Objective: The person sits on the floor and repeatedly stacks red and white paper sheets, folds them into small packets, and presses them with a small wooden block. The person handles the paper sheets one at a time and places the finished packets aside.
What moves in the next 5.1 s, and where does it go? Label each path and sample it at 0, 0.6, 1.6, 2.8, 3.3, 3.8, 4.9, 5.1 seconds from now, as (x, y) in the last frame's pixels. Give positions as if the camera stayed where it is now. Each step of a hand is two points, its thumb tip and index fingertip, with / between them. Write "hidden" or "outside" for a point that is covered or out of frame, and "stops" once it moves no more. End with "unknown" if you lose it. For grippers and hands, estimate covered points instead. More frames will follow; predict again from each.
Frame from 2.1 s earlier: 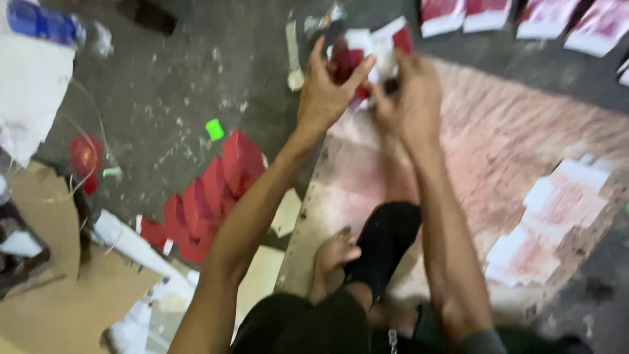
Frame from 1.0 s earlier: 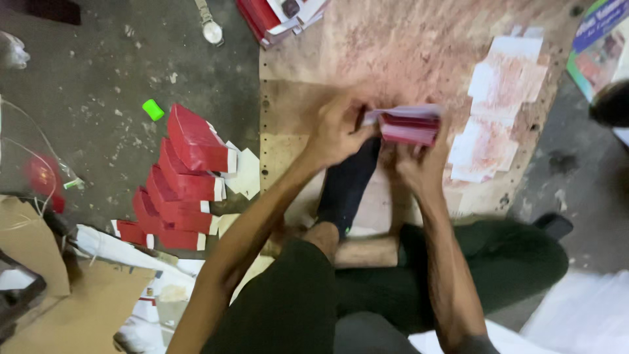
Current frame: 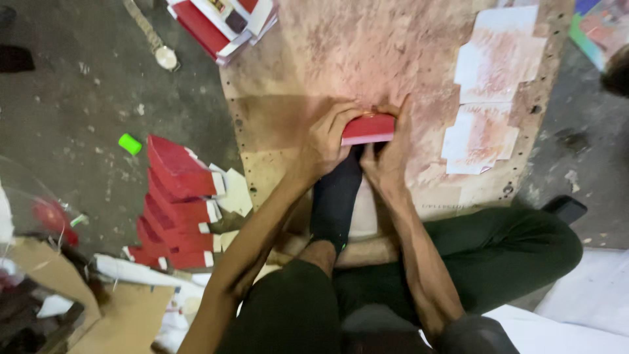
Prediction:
stack of red and white paper sheets: (369, 129) (373, 119) (358, 126) (420, 122) (418, 119) (409, 109) (403, 115) (405, 126)
left hand: (354, 127)/(360, 104) (360, 128)/(350, 104) (367, 141)/(358, 113) (395, 141)/(395, 124) (397, 146)/(378, 103) (375, 159)/(398, 140) (379, 159)/(410, 131) (379, 158)/(411, 133)
right hand: (373, 131)/(411, 94) (364, 135)/(371, 119) (384, 135)/(392, 131) (416, 137)/(468, 126) (414, 133)/(448, 118) (419, 126)/(467, 95) (417, 139)/(477, 108) (490, 129)/(573, 102)

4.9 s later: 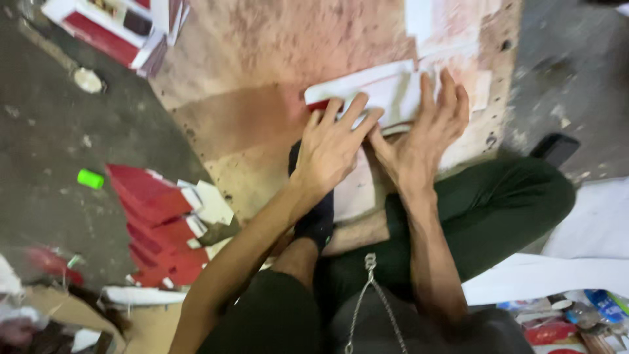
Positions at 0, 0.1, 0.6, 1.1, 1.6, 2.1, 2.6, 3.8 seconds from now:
stack of red and white paper sheets: (369, 96) (372, 108) (376, 97) (376, 103) (368, 92) (369, 81) (358, 88) (370, 103)
round dark pressing block with wooden knob: hidden outside outside (628, 6) (384, 101) (423, 68) (455, 72) (410, 95)
left hand: (353, 147)/(378, 113) (352, 147)/(380, 114) (367, 137)/(369, 115) (370, 134)/(371, 106) (359, 132)/(344, 64) (366, 125)/(357, 72) (360, 131)/(375, 106) (366, 143)/(355, 91)
right hand: (390, 119)/(444, 75) (462, 95)/(544, 51) outside outside (390, 110)/(422, 80) (407, 92)/(434, 67) (434, 106)/(453, 83) (396, 119)/(418, 96)

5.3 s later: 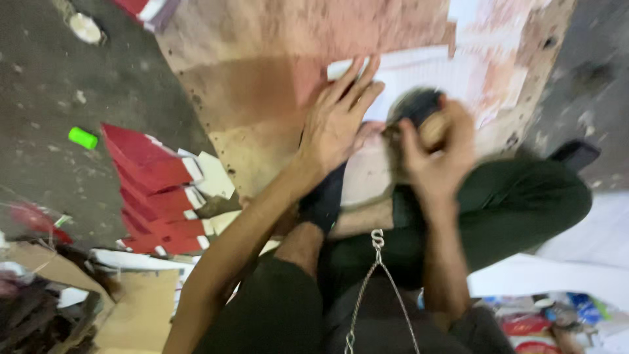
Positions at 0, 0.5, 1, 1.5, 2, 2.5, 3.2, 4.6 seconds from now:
stack of red and white paper sheets: (398, 87) (399, 105) (401, 91) (396, 78) (339, 113) (357, 107) (361, 130) (338, 99)
small stack of red and white paper sheets: hidden hidden outside (271, 5) stops
round dark pressing block with wooden knob: (424, 121) outside stops
left hand: (377, 134)/(372, 91) (365, 115)/(388, 92) (297, 1)/outside (381, 106)/(389, 72) (353, 128)/(343, 100) (329, 151)/(333, 109) (332, 140)/(329, 109) (309, 119)/(305, 96)
right hand: (415, 131)/(447, 112) (455, 99)/(547, 55) (389, 131)/(433, 77) (401, 116)/(434, 104) (390, 133)/(401, 115) (358, 130)/(371, 112) (398, 130)/(392, 120) (367, 126)/(362, 114)

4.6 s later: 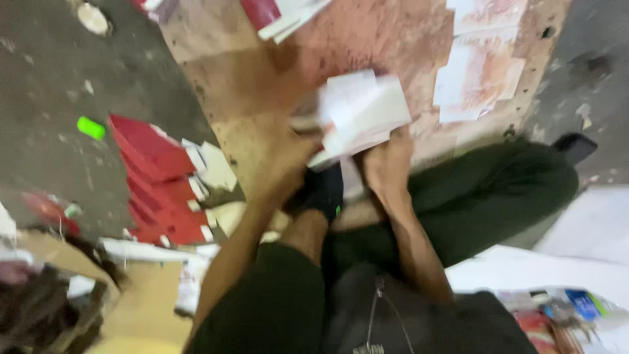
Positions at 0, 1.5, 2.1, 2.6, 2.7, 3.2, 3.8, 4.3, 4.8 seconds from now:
stack of red and white paper sheets: (356, 116) (358, 148) (348, 123) (354, 126) (357, 148) (351, 143) (350, 131) (338, 120) (346, 127)
left hand: (327, 133)/(325, 111) (337, 143)/(331, 121) (335, 151)/(337, 123) (336, 145)/(334, 129) (335, 144)/(332, 118) (333, 136)/(327, 117) (333, 133)/(324, 110) (308, 121)/(300, 100) (313, 130)/(308, 113)
right hand: (381, 142)/(377, 131) (389, 148)/(389, 129) (388, 151)/(386, 137) (382, 154)/(379, 150) (382, 151)/(378, 143) (381, 155)/(382, 140) (384, 153)/(387, 131) (373, 146)/(388, 126) (387, 132)/(401, 122)

